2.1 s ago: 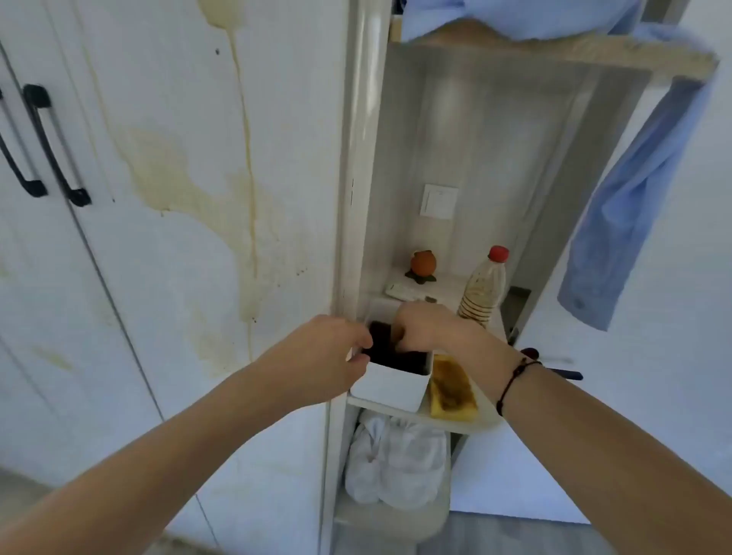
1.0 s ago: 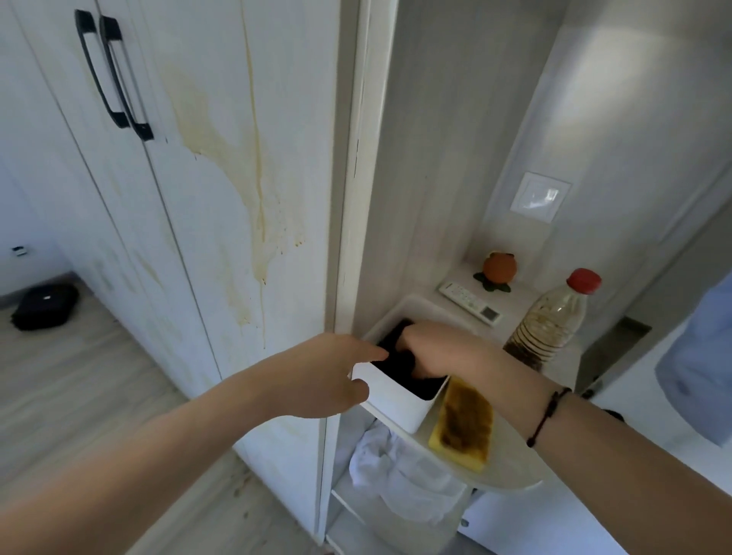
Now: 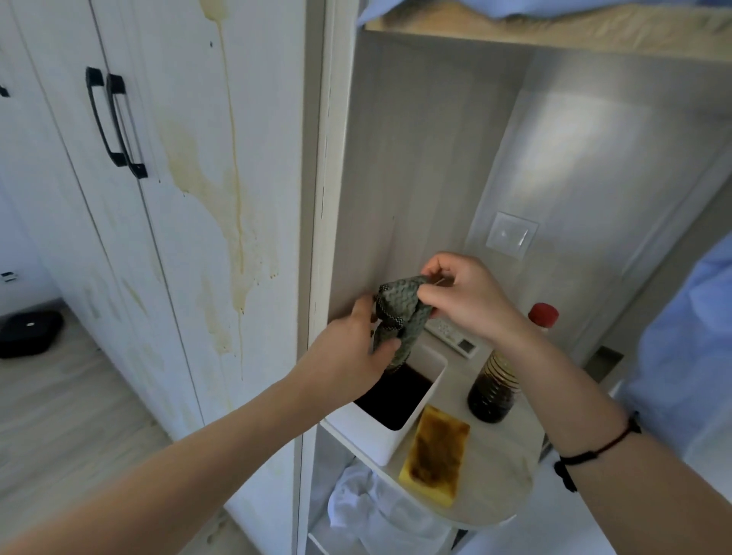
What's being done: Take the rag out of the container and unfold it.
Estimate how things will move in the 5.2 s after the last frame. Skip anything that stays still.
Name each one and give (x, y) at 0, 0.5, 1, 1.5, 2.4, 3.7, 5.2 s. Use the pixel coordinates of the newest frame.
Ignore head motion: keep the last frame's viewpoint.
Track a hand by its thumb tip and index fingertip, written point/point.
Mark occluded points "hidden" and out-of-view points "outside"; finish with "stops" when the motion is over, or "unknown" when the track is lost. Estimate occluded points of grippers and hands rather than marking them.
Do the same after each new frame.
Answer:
gray-green knitted rag: (399, 314) (400, 343) (395, 337) (385, 341) (401, 354) (392, 351) hidden
left hand: (397, 335)/(381, 303) (387, 302)/(399, 297) (395, 273)/(421, 271) (392, 249)/(420, 244) (392, 345)/(402, 303) (377, 347)/(391, 331) (370, 386)/(371, 325)
right hand: (420, 294)/(421, 289) (417, 335)/(419, 323) (398, 321)/(387, 297) (414, 336)/(418, 322) (396, 321)/(376, 317) (373, 395)/(368, 339) (367, 350)/(364, 367)

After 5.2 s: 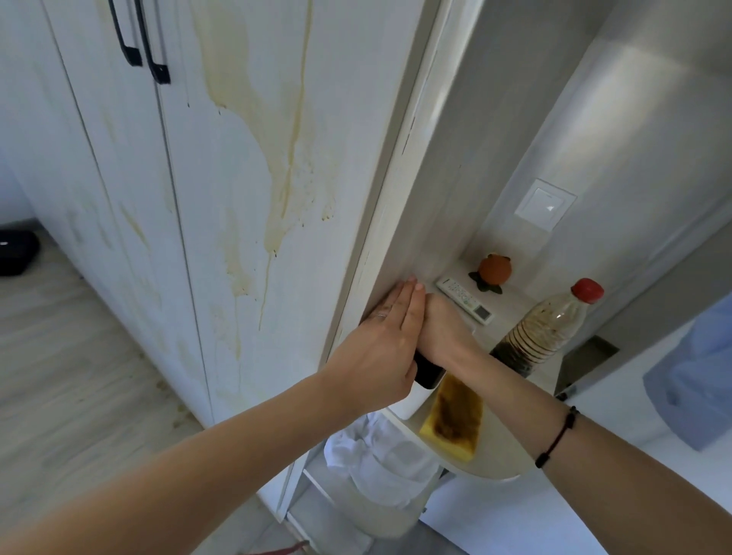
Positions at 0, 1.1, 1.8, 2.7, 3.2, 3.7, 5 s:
gray-green knitted rag: hidden (432, 296) hidden (424, 298) (428, 290) (425, 300) (78, 275)
left hand: (409, 346)/(414, 284) (419, 364)/(410, 332) (425, 358)/(408, 302) (397, 352)/(415, 298) (394, 371)/(411, 331) (378, 395)/(396, 334) (24, 254)/(129, 267)
right hand: (401, 309)/(398, 326) (428, 267)/(428, 299) (418, 294)/(423, 305) (427, 274)/(424, 304) (445, 262)/(429, 291) (432, 295)/(429, 306) (67, 238)/(138, 283)

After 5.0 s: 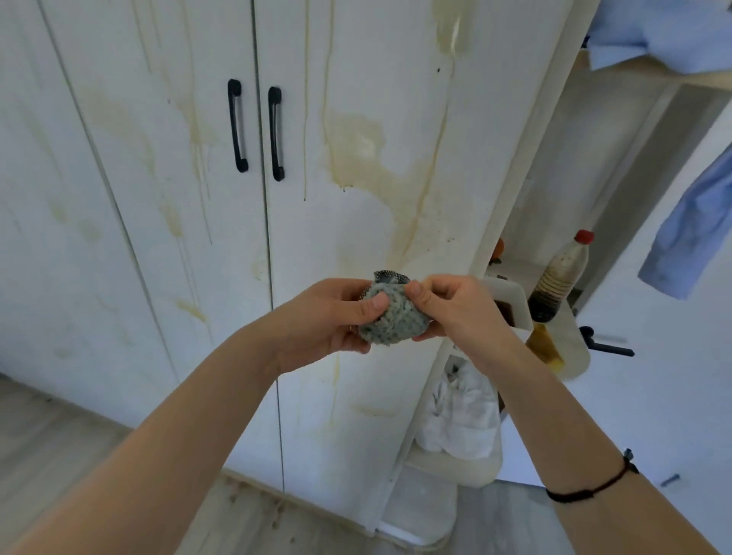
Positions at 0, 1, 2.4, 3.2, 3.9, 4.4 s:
gray-green knitted rag: (392, 311) (430, 290) (462, 333) (426, 355) (427, 330) (417, 367)
left hand: (393, 302)/(402, 300) (415, 232)/(440, 262) (417, 301)/(428, 299) (357, 334)/(364, 313) (345, 294)/(358, 283) (351, 333)/(351, 339)
right hand: (407, 286)/(407, 308) (476, 244)/(455, 264) (498, 286)/(480, 277) (487, 337)/(485, 316) (503, 316)/(501, 316) (471, 353)/(474, 350)

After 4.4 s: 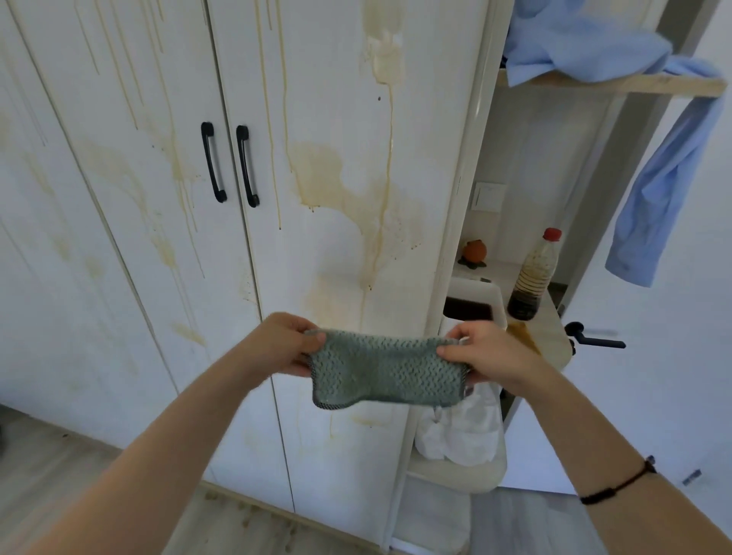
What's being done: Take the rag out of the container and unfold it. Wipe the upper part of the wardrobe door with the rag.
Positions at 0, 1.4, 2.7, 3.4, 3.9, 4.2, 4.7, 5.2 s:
gray-green knitted rag: (387, 368) (454, 198) outside outside outside outside outside outside
left hand: (323, 341)/(324, 346) (447, 150)/(435, 149) outside outside outside outside outside outside
right hand: (437, 352)/(441, 348) (466, 146)/(436, 164) outside outside outside outside outside outside

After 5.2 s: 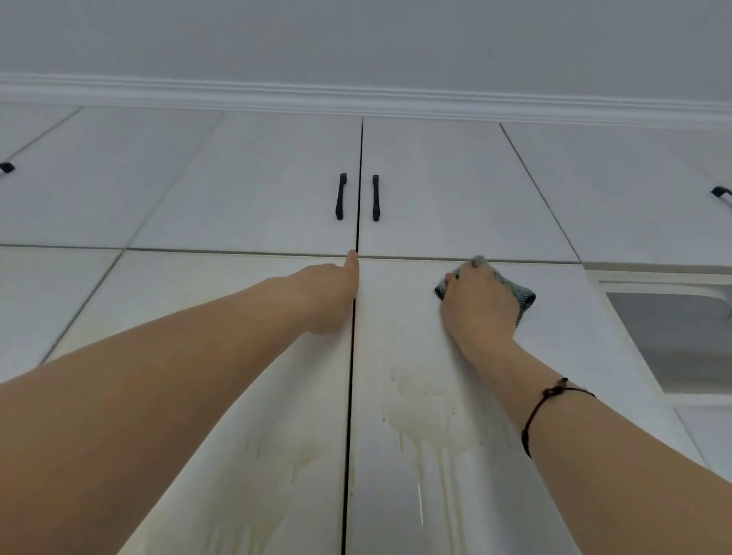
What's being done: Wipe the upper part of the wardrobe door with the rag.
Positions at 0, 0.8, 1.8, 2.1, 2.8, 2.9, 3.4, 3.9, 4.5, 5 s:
gray-green knitted rag: (487, 289) (396, 264) (402, 272) (409, 288) (522, 317) (450, 317) (433, 316) (401, 331) (427, 364) (473, 303)
left hand: (327, 302)/(352, 249) (330, 302)/(340, 281) (330, 305)/(345, 269) (340, 321)/(348, 268) (330, 312)/(344, 288) (329, 317)/(344, 296) (314, 337)/(338, 316) (309, 341)/(345, 304) (319, 366)/(345, 301) (321, 359)/(350, 302)
right hand: (462, 274)/(470, 278) (364, 268)/(364, 280) (374, 268)/(378, 261) (377, 289)/(389, 277) (492, 305)/(506, 310) (420, 321)/(428, 319) (407, 312)/(406, 301) (373, 326)/(372, 309) (378, 371)/(402, 372) (444, 285)/(458, 294)

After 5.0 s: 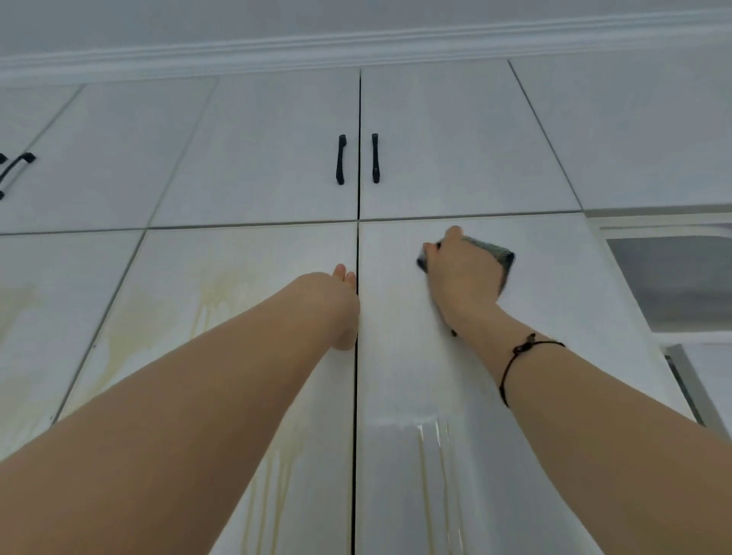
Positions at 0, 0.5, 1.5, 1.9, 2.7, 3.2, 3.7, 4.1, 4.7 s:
gray-green knitted rag: (469, 260) (430, 348) (375, 432) (396, 401) (483, 427) (506, 426) (595, 346) (608, 334) (511, 323)
left hand: (327, 319)/(351, 266) (325, 325)/(347, 266) (316, 342)/(345, 291) (326, 338)/(345, 288) (327, 332)/(343, 343) (324, 349)/(348, 354) (332, 348)/(333, 323) (339, 340)/(334, 313) (318, 398)/(345, 334)
right hand: (441, 244)/(454, 252) (400, 353)/(415, 358) (338, 463)/(356, 465) (359, 415)/(378, 420) (448, 444)/(483, 445) (472, 439)/(490, 448) (560, 330)/(571, 348) (574, 311)/(589, 329) (483, 295)/(498, 316)

